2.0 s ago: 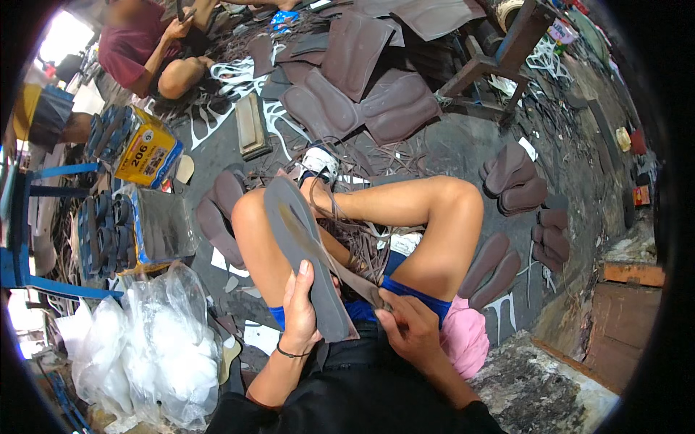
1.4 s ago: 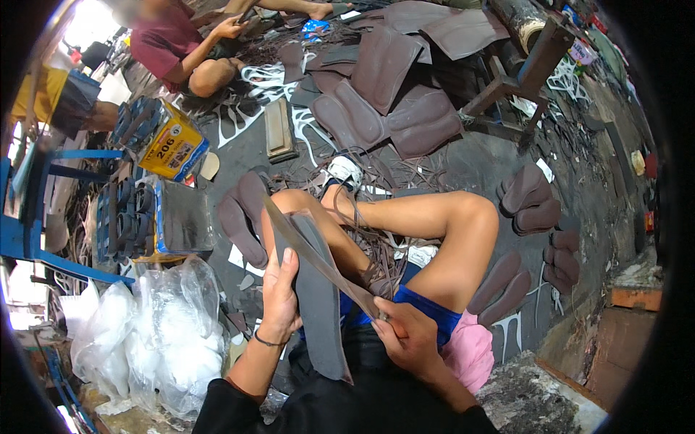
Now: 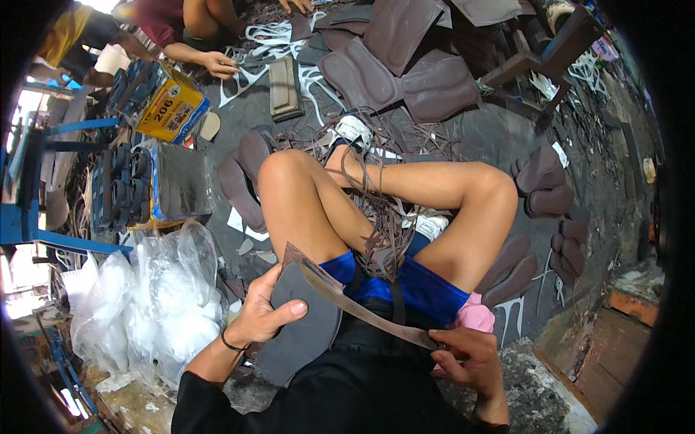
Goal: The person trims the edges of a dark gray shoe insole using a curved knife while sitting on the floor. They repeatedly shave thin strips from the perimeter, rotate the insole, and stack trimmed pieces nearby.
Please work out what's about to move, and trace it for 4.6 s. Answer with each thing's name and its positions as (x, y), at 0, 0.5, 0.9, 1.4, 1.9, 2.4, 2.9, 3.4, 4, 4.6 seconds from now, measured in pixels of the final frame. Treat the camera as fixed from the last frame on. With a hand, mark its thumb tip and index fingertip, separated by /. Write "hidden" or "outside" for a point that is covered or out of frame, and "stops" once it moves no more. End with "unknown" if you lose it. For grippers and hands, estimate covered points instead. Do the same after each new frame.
curved knife with orange handle: (380, 323) (360, 319) (479, 203) (444, 241) (405, 270) (355, 246) (340, 237) (377, 178) (360, 276) (380, 261)
dark gray and brown insole: (301, 325) (324, 356) (295, 206) (368, 187) (336, 201) (327, 235) (319, 242) (333, 255) (307, 290) (333, 298)
left hand: (306, 306)/(305, 264) (337, 352)/(345, 312) (245, 208)/(255, 192) (382, 214)/(390, 202) (344, 222)/(362, 211) (332, 270)/(342, 252) (309, 269)/(334, 272) (343, 301)/(345, 279) (279, 206)/(298, 207) (342, 257)/(353, 246)
right hand: (433, 356)/(436, 334) (419, 358)/(419, 335) (483, 280)/(474, 262) (451, 307)/(461, 289) (432, 332)/(442, 313) (386, 292)/(393, 271) (380, 283)/(385, 263) (364, 203)/(364, 196) (399, 318)/(406, 298) (449, 298)/(450, 271)

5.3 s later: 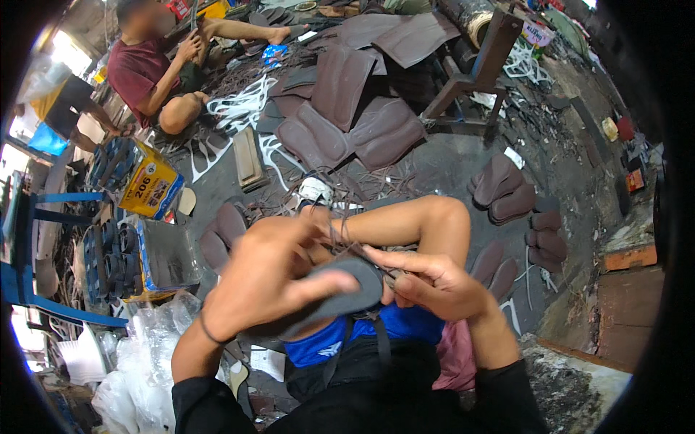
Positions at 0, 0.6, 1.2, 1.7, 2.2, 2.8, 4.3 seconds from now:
curved knife with orange handle: (364, 257) (374, 288) (342, 305) (345, 322) (416, 192) (514, 223) (509, 230)
dark gray and brown insole: (331, 298) (309, 249) (311, 283) (324, 251) (272, 256) (475, 192) hidden
left hand: (345, 272)/(323, 243) (314, 245)/(330, 237) (320, 298)/(333, 297) (328, 287)/(323, 260) (252, 294)/(285, 260) (362, 225)/(354, 198) (372, 179)/(362, 166)
right hand: (397, 287)/(369, 255) (410, 345)/(420, 325) (380, 343)/(385, 327) (327, 322)/(330, 309) (392, 250)/(393, 243) (477, 249)/(477, 244) (483, 258)/(483, 256)

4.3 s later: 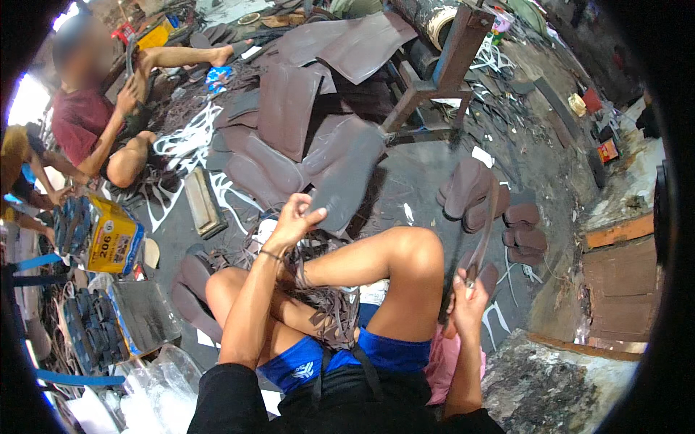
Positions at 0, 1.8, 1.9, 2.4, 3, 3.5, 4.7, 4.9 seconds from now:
curved knife with orange handle: (481, 244) (319, 370) (308, 369) (296, 361) (297, 299) (352, 366) (305, 346) (274, 321)
dark gray and brown insole: (347, 180) (305, 409) (307, 407) (306, 413) (265, 313) (278, 331) (276, 340) (272, 339)
left hand: (326, 214)/(315, 200) (304, 385)/(313, 369) (312, 384)/(319, 369) (333, 378)/(327, 351) (264, 314)/(288, 286) (295, 344)/(305, 329) (280, 365)/(306, 363) (275, 365)/(299, 360)
right hand: (457, 278)/(457, 274) (396, 383)/(389, 364) (386, 378)/(377, 359) (335, 367)/(322, 347) (361, 355)/(367, 331) (390, 395)/(397, 380) (349, 372)/(352, 356) (314, 346)/(318, 329)

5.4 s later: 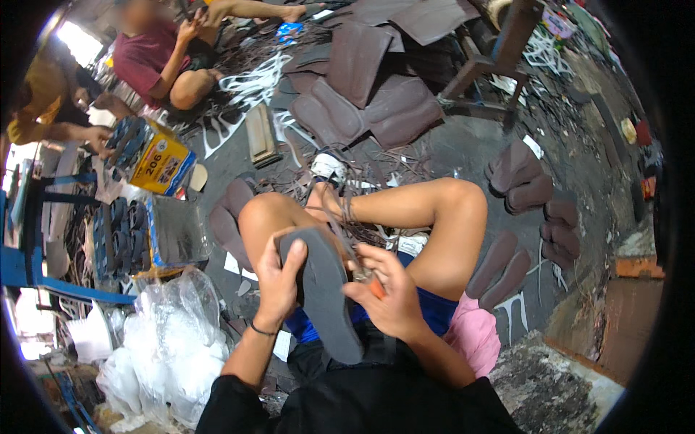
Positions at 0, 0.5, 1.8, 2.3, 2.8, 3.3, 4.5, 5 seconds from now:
curved knife with orange handle: (350, 250) (349, 305) (363, 358) (331, 354) (344, 365) (468, 203) (342, 258) (428, 226)
dark gray and brown insole: (323, 293) (306, 305) (306, 366) (316, 376) (311, 378) (299, 164) (318, 258) (388, 270)
left hand: (297, 249)/(296, 232) (270, 239)/(281, 234) (325, 365)/(329, 344) (346, 383)/(349, 360) (335, 388)/(346, 364) (275, 233)/(267, 213) (326, 292)/(332, 275) (353, 244)/(359, 224)
right hand: (350, 283)/(358, 266) (392, 338)/(397, 318) (428, 371)/(429, 349) (401, 379)/(400, 355) (413, 383)/(412, 363) (467, 289)/(464, 273) (373, 294)/(378, 278) (419, 302)/(413, 296)

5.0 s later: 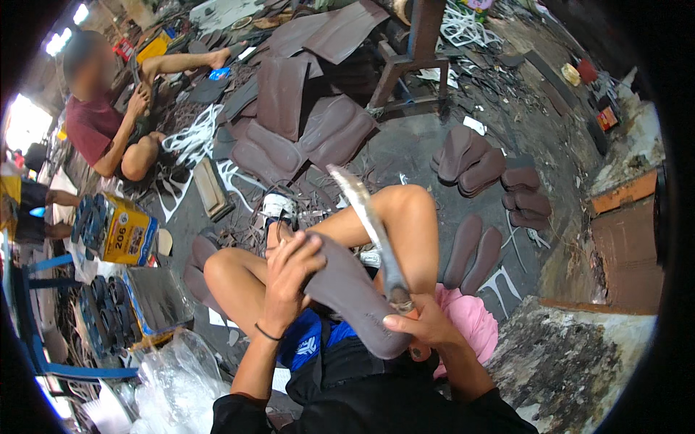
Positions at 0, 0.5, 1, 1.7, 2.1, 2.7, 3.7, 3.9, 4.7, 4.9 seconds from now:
curved knife with orange handle: (380, 241) (511, 217) (516, 171) (542, 222) (486, 178) (382, 191) (373, 309) (374, 314) (332, 251) (321, 236)
dark gray and brown insole: (350, 293) (483, 228) (502, 159) (552, 195) (518, 179) stops
dark gray insole with brown backing: (267, 153) (267, 153) (267, 153) (270, 155) (244, 155) (293, 220) (295, 270) stops
dark gray insole with brown backing: hidden hidden hidden hidden hidden (347, 201) (336, 237) (336, 239) (338, 246) (335, 246)
left hand: (315, 276)/(313, 257) (316, 264)/(311, 245) (297, 225)/(293, 211) (296, 189)/(277, 155) (263, 176)/(241, 164) (287, 281)/(302, 253) (305, 279)/(312, 272) (310, 284)/(314, 277) (307, 294)/(311, 283) (306, 296)/(310, 286)
right hand: (390, 314)/(385, 308) (498, 219)/(494, 230) (504, 169)/(501, 180) (546, 205)/(538, 216) (466, 198)/(466, 199) (366, 258)/(373, 255) (385, 342)/(390, 326) (377, 336)/(383, 321) (323, 296)/(321, 275) (315, 290)/(316, 267)

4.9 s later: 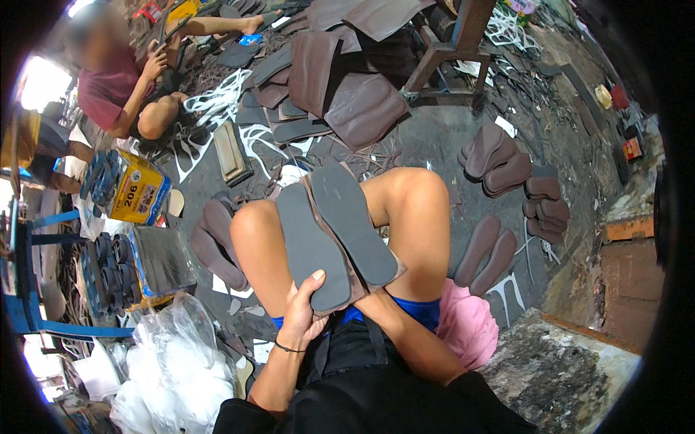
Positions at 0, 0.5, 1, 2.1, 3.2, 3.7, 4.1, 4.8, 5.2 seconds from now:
curved knife with orange handle: (342, 212) (321, 170) (466, 210) (312, 246) (302, 249) (354, 344) (350, 345) (346, 346) (302, 329)
dark gray insole with brown backing: (312, 246) (254, 233) (278, 308) (289, 274) (263, 324) (256, 350) (257, 354) (274, 368) (286, 376)
dark gray insole with brown backing: (354, 225) (350, 183) stops
left hand: (318, 273)/(323, 262) (274, 318)/(246, 274) (212, 271)/(204, 247) (301, 288)/(313, 284) (254, 289)/(252, 268) (276, 326)/(273, 306) (276, 334)/(276, 316) (316, 359)/(313, 337) (344, 371)/(344, 343)
right hand: (327, 267)/(331, 244) (331, 201)/(333, 192) (395, 297)/(388, 284) (352, 281)/(356, 265) (355, 301)/(356, 279) (404, 357)/(406, 339) (406, 355)/(408, 338) (409, 360)/(408, 342) (367, 347)/(364, 330)

